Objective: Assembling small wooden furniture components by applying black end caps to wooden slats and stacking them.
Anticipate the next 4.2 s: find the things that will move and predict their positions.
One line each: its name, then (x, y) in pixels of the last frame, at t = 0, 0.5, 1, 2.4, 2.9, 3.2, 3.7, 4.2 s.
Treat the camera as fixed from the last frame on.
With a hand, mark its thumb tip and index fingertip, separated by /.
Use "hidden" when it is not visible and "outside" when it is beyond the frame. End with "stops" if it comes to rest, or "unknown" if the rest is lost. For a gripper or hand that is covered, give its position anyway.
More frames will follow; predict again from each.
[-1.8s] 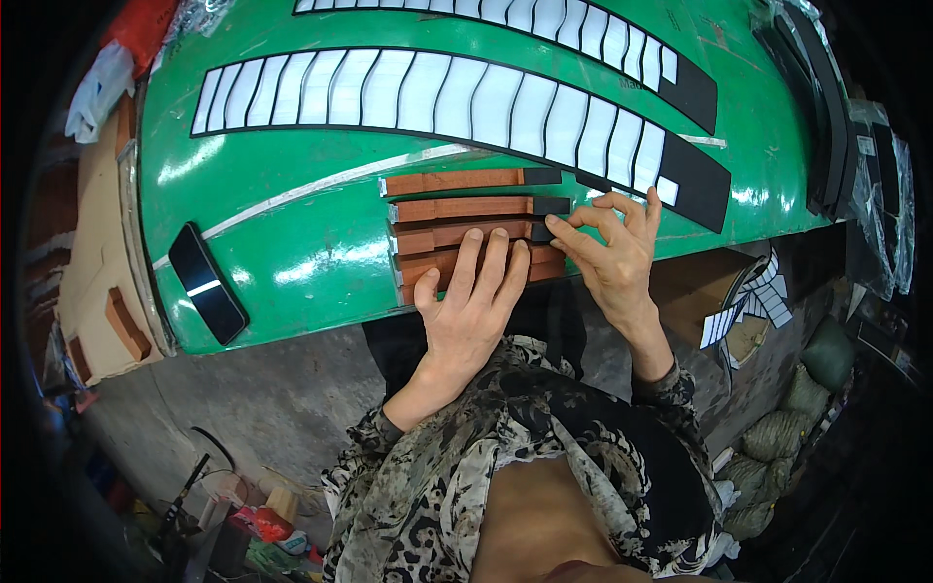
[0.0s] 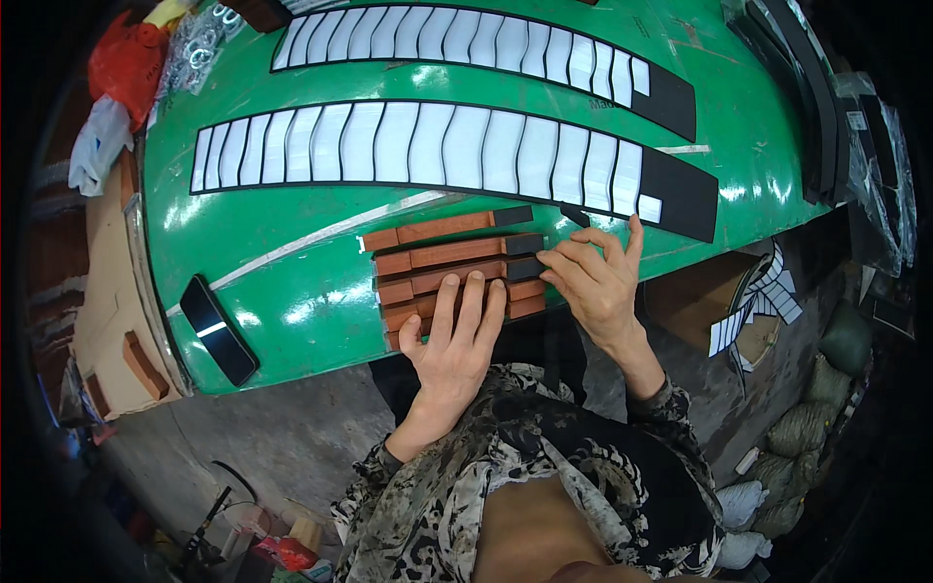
black foam pad: (574, 216) (574, 216) (574, 216) (548, 299) (551, 333) (551, 373) (540, 406) (547, 316)

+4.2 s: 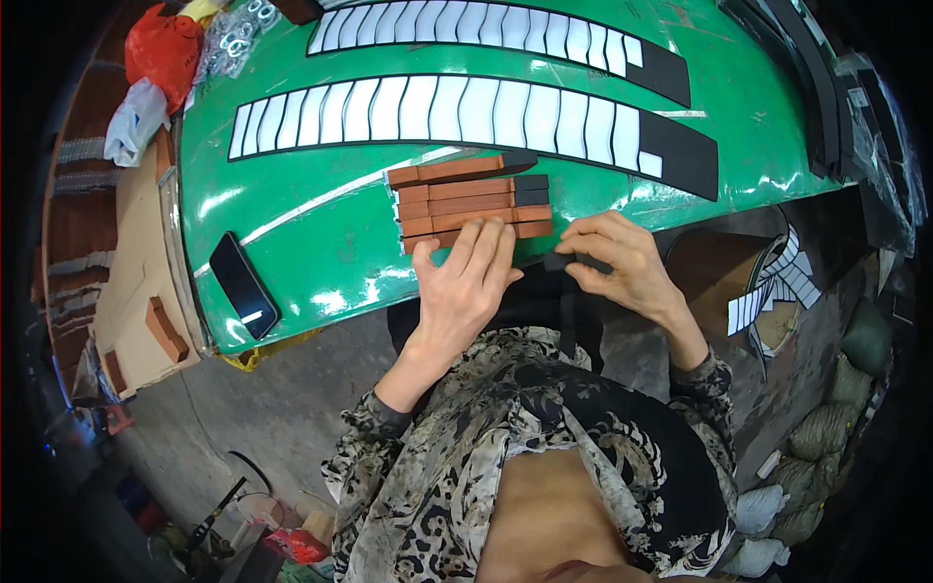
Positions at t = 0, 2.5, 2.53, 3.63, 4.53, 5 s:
black foam pad: (558, 261) (535, 221) (536, 221) (535, 225) (529, 211) (532, 215)
right hand: (572, 270)/(564, 249) (560, 235)/(556, 211) (561, 236)/(559, 212) (559, 240)/(558, 219) (553, 248)/(536, 214) (596, 200)/(585, 181)

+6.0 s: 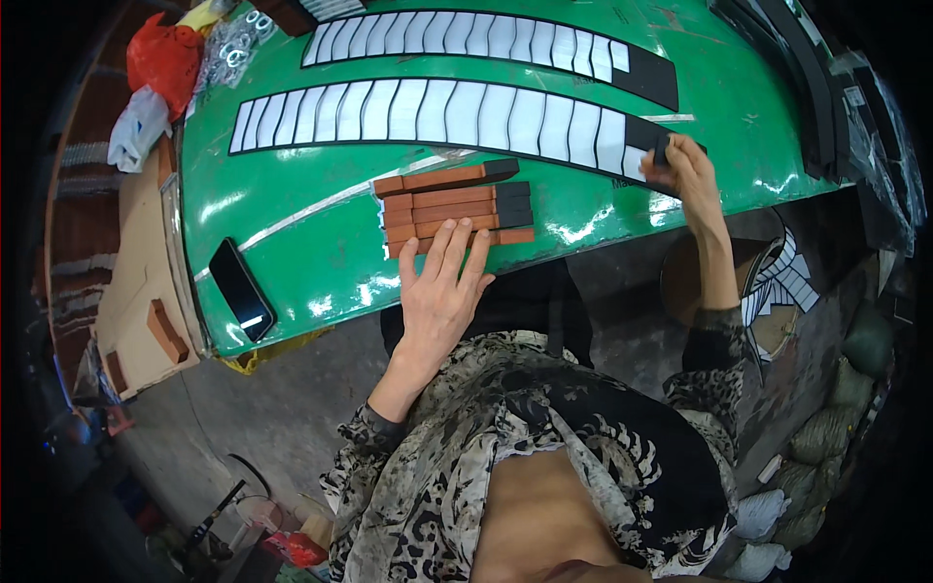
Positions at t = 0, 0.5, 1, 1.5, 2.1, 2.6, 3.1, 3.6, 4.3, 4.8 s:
black foam pad: (660, 150) (527, 247) (510, 239) (508, 238) (508, 239) (517, 242) (515, 235) stops
black foam pad: hidden hidden hidden hidden hidden hidden hidden hidden (620, 79) (657, 80)
left hand: (480, 279)/(481, 235) (482, 282)/(488, 244) (481, 278)/(490, 247) (476, 278)/(489, 248) (477, 278)/(489, 250) (474, 282)/(485, 262) (477, 279)/(484, 258) (476, 271)/(486, 243) (371, 270)/(365, 245) (359, 222)/(350, 195)
right hand: (666, 148)/(655, 147) (534, 261)/(532, 239) (534, 254)/(531, 233) (533, 254)/(528, 234) (533, 261)/(528, 233) (544, 270)/(548, 240) (539, 267)/(541, 241) (532, 262)/(514, 238) (614, 94)/(615, 72) (638, 79)/(656, 81)

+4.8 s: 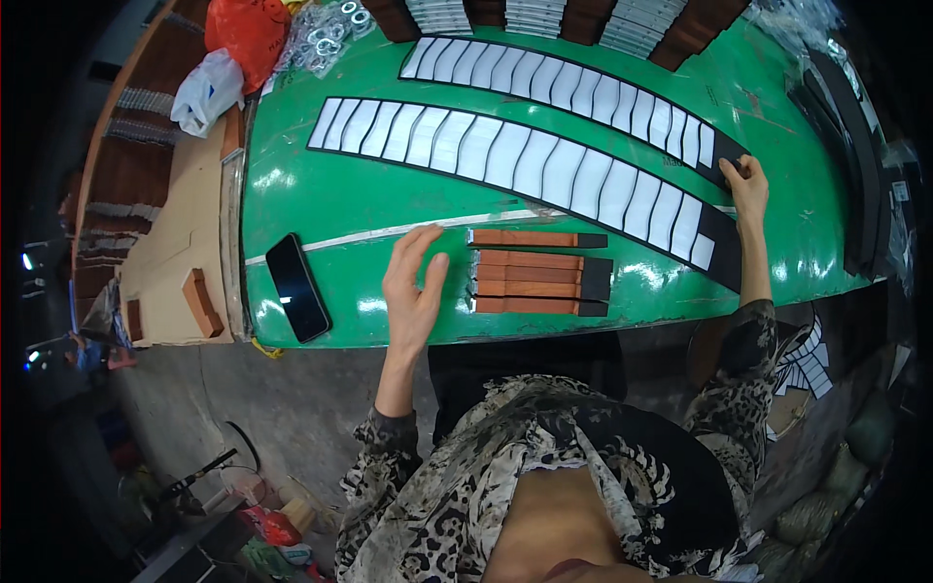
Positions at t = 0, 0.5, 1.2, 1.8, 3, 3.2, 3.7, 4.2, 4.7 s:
black foam pad: (733, 169) (534, 233) (491, 222) stops
black foam pad: hidden hidden hidden hidden (710, 173) (715, 176) (734, 173) (731, 185) (545, 260)
left hand: (441, 259)/(437, 231) (484, 245)/(483, 222) (493, 233)/(486, 211) (490, 232)/(484, 212) (461, 241)/(485, 223) (462, 241)/(482, 223) (483, 236)/(494, 218) (459, 252)/(462, 233) (483, 266)/(484, 246)
right hand: (715, 163)/(731, 167) (540, 250)/(538, 221) (507, 236)/(504, 215) (507, 236)/(502, 215) (704, 182)/(708, 168) (700, 186)/(714, 177) (717, 176)/(736, 180) (710, 179)/(727, 186) (537, 282)/(543, 253)

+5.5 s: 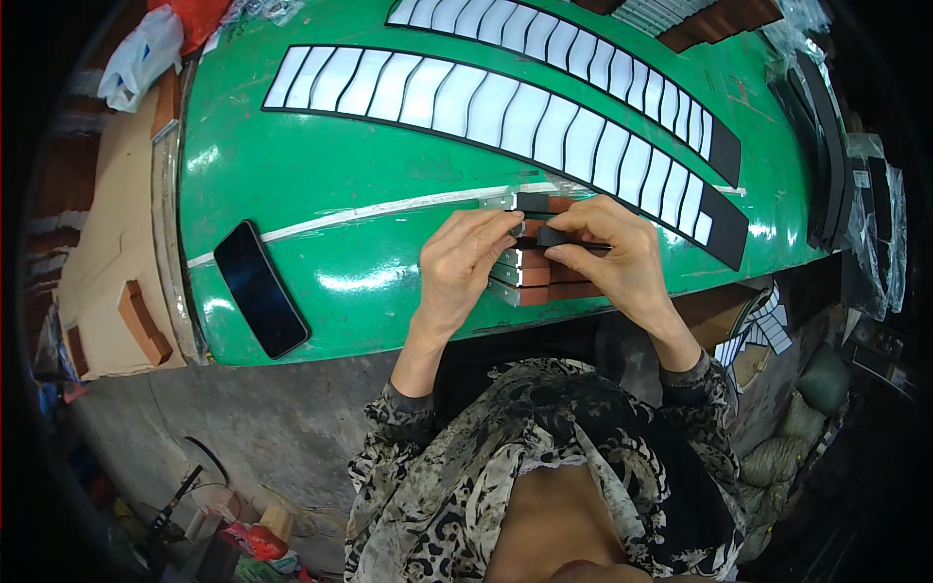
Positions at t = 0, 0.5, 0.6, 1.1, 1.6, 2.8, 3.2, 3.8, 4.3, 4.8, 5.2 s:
brown wooden slat: (569, 233) (572, 234) (572, 234) (575, 234) hidden hidden (570, 239) (571, 238) (571, 239) (571, 239) (589, 237)
right hand: (552, 255)/(556, 223) (550, 252)/(555, 225) (549, 251)/(555, 223) (550, 248)/(557, 222) (548, 249)/(554, 223) (549, 248)/(551, 222) (551, 248)/(554, 227) (549, 249)/(555, 226) (548, 249)/(553, 226) (547, 248)/(552, 225) (626, 222)/(627, 200)

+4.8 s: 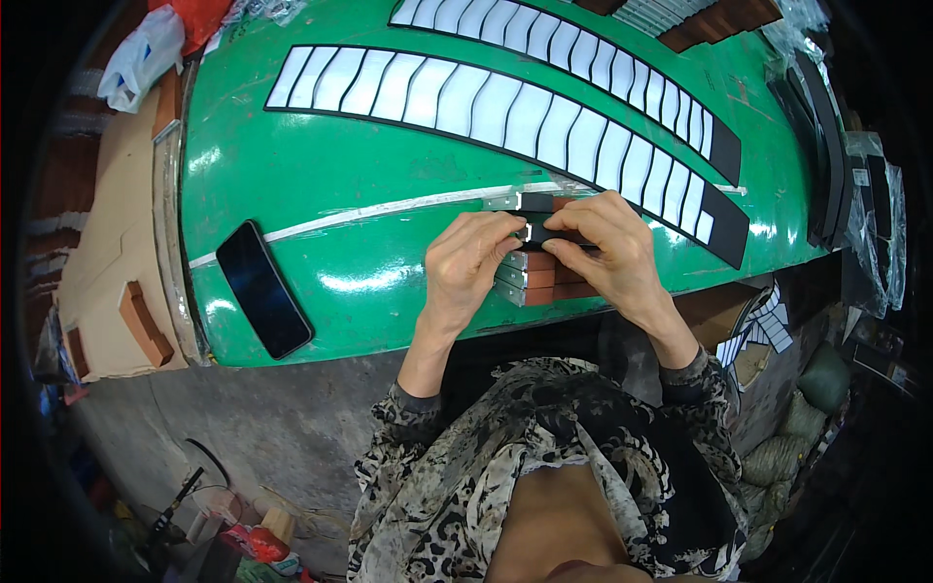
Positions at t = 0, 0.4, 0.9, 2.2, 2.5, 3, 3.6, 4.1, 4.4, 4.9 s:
black foam pad: hidden hidden (707, 182) (535, 267) (537, 255) (536, 256) (548, 260) (577, 265) (566, 263) (556, 257)
brown wooden slat: (576, 238) (595, 235) (587, 231) (558, 231) (558, 231) (558, 231) hidden hidden hidden hidden
brown wooden slat: (545, 261) (545, 261) (545, 261) (564, 256) (560, 250) (551, 243) (558, 240) stops
left hand: (515, 240)/(516, 222) (512, 242)/(538, 224) (486, 238)/(518, 217) (501, 276)/(506, 260) (504, 268)/(507, 250) (511, 263)/(516, 248) (524, 270)/(529, 252) stops
right hand: (552, 246)/(557, 223) (630, 220)/(630, 199) (707, 180)/(707, 170) (569, 279)/(571, 251) (556, 279)/(556, 242) (557, 271)/(552, 242) (569, 272)/(564, 245) (590, 278)/(585, 250) (577, 278)/(574, 247) (572, 274)/(568, 243)

